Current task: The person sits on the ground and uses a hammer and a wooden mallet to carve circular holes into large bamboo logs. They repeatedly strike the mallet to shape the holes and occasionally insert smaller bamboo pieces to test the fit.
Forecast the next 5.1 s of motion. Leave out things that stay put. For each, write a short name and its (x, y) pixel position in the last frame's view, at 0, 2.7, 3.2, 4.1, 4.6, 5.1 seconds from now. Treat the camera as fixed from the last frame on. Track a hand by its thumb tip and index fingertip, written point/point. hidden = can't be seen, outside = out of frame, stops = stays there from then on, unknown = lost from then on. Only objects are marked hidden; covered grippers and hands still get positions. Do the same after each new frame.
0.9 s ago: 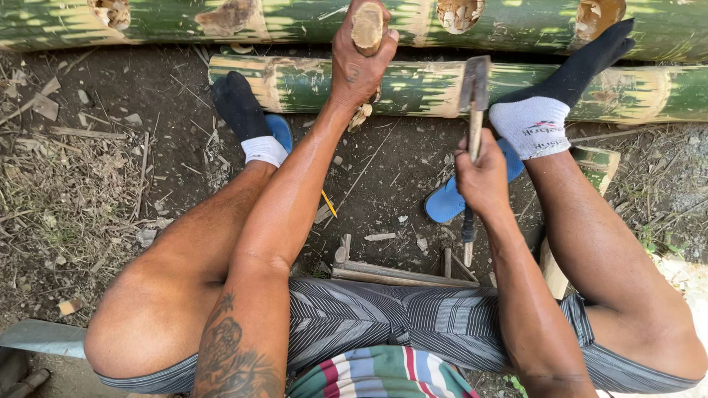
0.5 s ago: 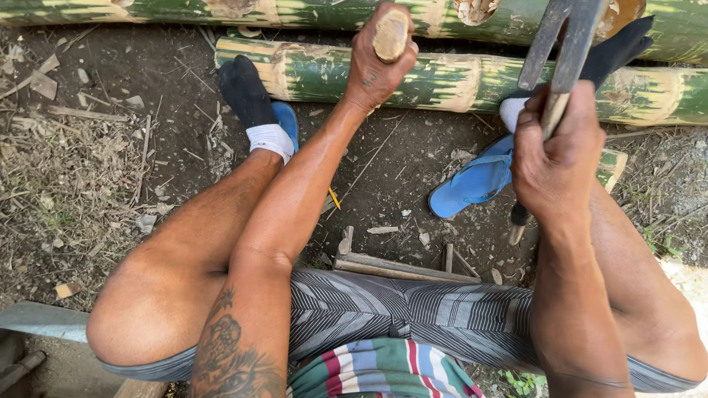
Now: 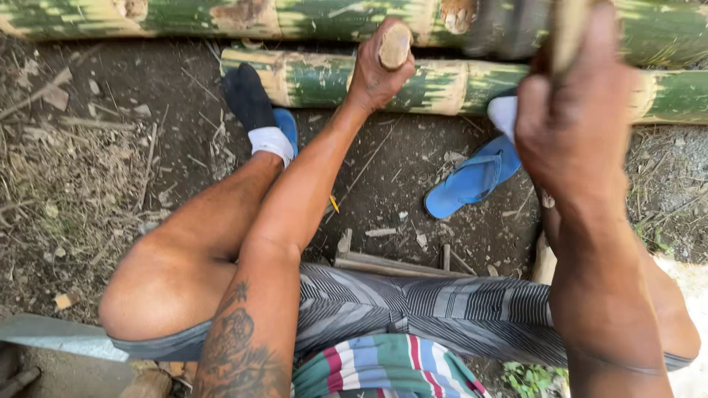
claw hammer with wooden handle: (566, 44) (464, 132) (482, 63) (444, 40) (455, 43) (455, 125)
chisel with wooden handle: (392, 57) (379, 62) (372, 58) (372, 81) (369, 79) (373, 72)
left hand: (412, 59)/(408, 39) (400, 40)/(396, 38) (395, 50)/(382, 45) (390, 74)/(383, 62) (393, 86)/(376, 64) (398, 91)/(394, 65)
right hand: (547, 81)/(559, 50) (452, 151)/(456, 147) (469, 82)/(472, 69) (459, 86)/(467, 47) (461, 88)/(475, 60) (447, 144)/(449, 134)

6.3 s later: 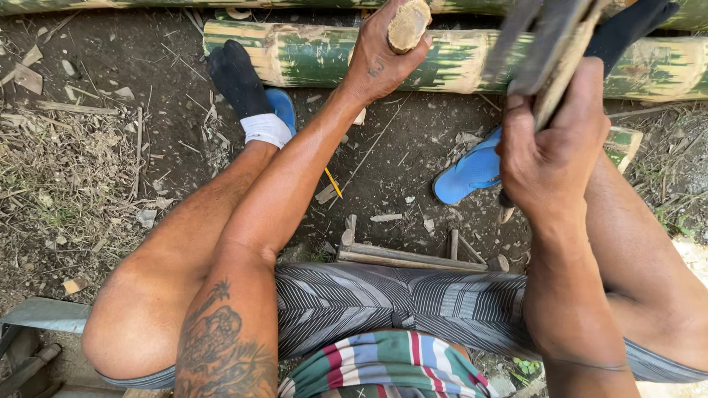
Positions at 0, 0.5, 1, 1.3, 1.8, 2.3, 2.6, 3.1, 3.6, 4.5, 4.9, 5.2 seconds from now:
claw hammer with wooden handle: (555, 88) (572, 74) (608, 72) (440, 91) (474, 107) (467, 43) (365, 40) (362, 55) (436, 95) (510, 81) (483, 62) (456, 60)
chisel with wooden handle: (403, 38) (407, 43) (407, 40) (390, 53) (353, 17) (326, 26) (334, 38) (330, 43) (389, 64) (409, 33) (394, 40) (403, 42)
left hand: (427, 38)/(425, 8) (423, 60)/(429, 23) (424, 63)/(428, 17) (409, 46)/(410, 8) outside (351, 10)/(338, 6) (369, 24)/(354, 8) (362, 36)/(348, 23) (418, 88)/(422, 50) (434, 40)/(430, 10) (430, 53)/(425, 4) (424, 53)/(417, 29)
right hand: (524, 94)/(540, 91) (517, 98)/(543, 80) (527, 118)/(550, 91) (446, 126)/(456, 107) (458, 134)/(461, 129) (453, 63)/(457, 61) (396, 66)/(396, 40) (394, 86)/(398, 58) (442, 130)/(446, 106) (494, 107)/(504, 101) (483, 104)/(499, 87) (466, 101)/(484, 71)

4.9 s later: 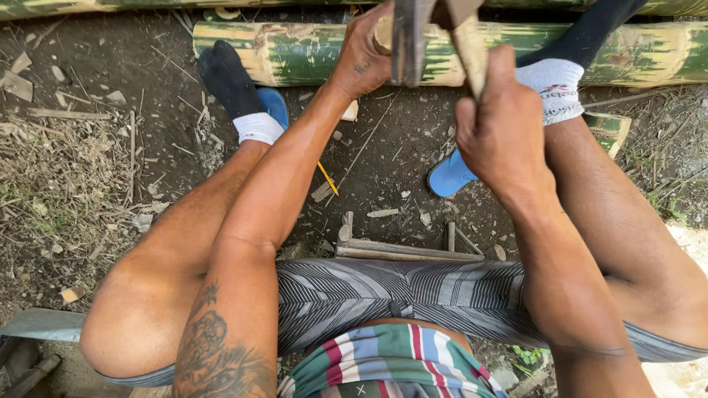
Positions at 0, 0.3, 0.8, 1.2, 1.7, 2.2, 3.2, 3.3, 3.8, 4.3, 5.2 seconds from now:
claw hammer with wooden handle: (470, 55) (444, 54) (441, 13) (416, 65) (414, 89) (444, 94) (401, 37) (426, 35) (466, 38) (470, 51) (516, 97)
chisel with wooden handle: (384, 39) (393, 41) (362, 50) (367, 60) (357, 63) (340, 10) (351, 60) (362, 59) (361, 62) (349, 51) (385, 88)
left hand: (419, 50)/(412, 3) (414, 51)/(406, 28) (391, 56)/(385, 41) (392, 72)/(385, 53) (389, 74)/(379, 43) (369, 2)/outside (380, 60)/(371, 64) (384, 55)/(376, 48) (396, 63)/(380, 43) (370, 52)/(352, 39) (418, 85)/(398, 73)
right hand: (473, 97)/(487, 78) (456, 94)/(471, 64) (460, 66)/(480, 41) (434, 101)/(447, 76) (420, 133)/(431, 107) (437, 120)/(438, 113) (432, 82)/(445, 55) (438, 84)/(454, 50) (468, 94)/(480, 55) (464, 96)/(479, 67) (457, 121)/(478, 89)

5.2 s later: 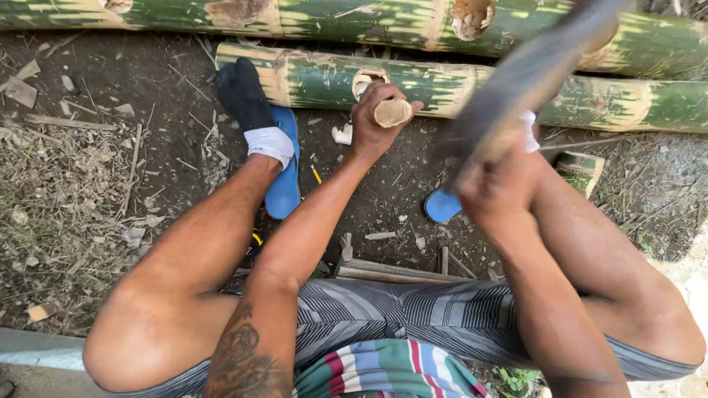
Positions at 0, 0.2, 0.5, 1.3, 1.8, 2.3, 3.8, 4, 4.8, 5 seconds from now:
claw hammer with wooden handle: (509, 122) (424, 123) (493, 116) (450, 136) (496, 64) (436, 11) (439, 76) (493, 107) (452, 198) (445, 205)
chisel with wooden handle: (387, 108) (368, 88) (378, 106) (367, 33) (370, 31) (368, 37) outside (401, 57) (392, 136) (390, 132)
left hand: (417, 108)/(400, 95) (396, 76)/(374, 62) (405, 102)/(389, 92) (403, 42)/(367, 1) (395, 32)/outside (391, 45)/(379, 27) outside (416, 82)/(410, 26) (393, 169)/(418, 147) (391, 163)/(413, 141)
right hand: (456, 140)/(477, 113) (431, 145)/(440, 121) (468, 142)/(481, 125) (439, 151)/(446, 147) (478, 79)/(487, 76) (450, 57)/(463, 24) (438, 105)/(457, 86) (478, 123)/(496, 120) (435, 206)/(442, 193) (426, 211)/(436, 201)

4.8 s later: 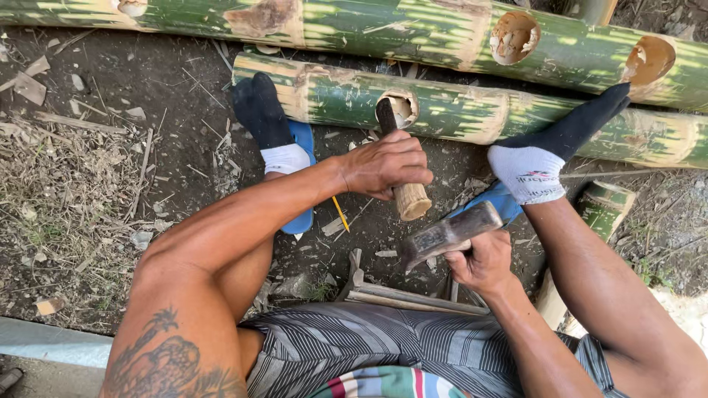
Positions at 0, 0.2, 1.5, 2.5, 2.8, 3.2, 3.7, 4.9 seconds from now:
claw hammer with wooden handle: (462, 238) (455, 246) (417, 225) (415, 192) (409, 178) (489, 250) (415, 275) (469, 195)
chisel with wooden handle: (402, 166) (400, 162) (389, 151) (387, 139) (391, 123) (381, 162) (380, 157) (389, 136)
left hand: (401, 198)/(429, 182) (399, 192)/(424, 176) (396, 182)/(409, 159) (398, 167)/(407, 135) (401, 155)/(405, 133) (386, 190)/(400, 178) (378, 184)/(401, 167) (391, 166)/(403, 165)
right hand: (444, 246)/(452, 231) (435, 252)/(445, 239) (418, 247)/(434, 240) (406, 198)/(425, 197) (409, 214)/(425, 212) (459, 253)/(467, 237) (404, 282)/(435, 269) (459, 208)/(464, 208)

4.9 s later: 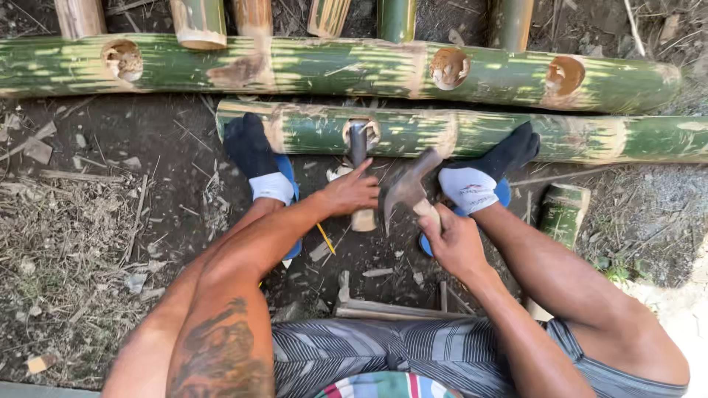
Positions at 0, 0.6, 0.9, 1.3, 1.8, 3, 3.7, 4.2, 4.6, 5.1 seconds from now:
claw hammer with wooden handle: (425, 210) (406, 233) (405, 240) (400, 251) (412, 262) (389, 299) (396, 339) (396, 272) (401, 285) (403, 241)
chisel with wooden handle: (361, 180) (367, 98) (403, 72) (362, 120) (362, 191) (369, 201) (370, 197) (372, 203) (373, 197) (372, 188)
left hand: (365, 205)/(375, 203) (387, 113)/(372, 63) (417, 97)/(413, 51) (362, 142)/(381, 106) (351, 212)/(370, 212) (360, 222)/(383, 216) (370, 212)/(375, 212) (361, 230)/(388, 224) (367, 223)/(390, 215) (369, 224)/(391, 202)
right hand: (418, 221)/(424, 223) (404, 244)/(416, 246) (401, 248)/(414, 250) (397, 260)/(410, 261) (405, 268)/(419, 270) (383, 305)/(409, 291) (396, 308)/(413, 297) (392, 280)/(415, 275) (392, 293)/(421, 283) (396, 251)/(418, 249)

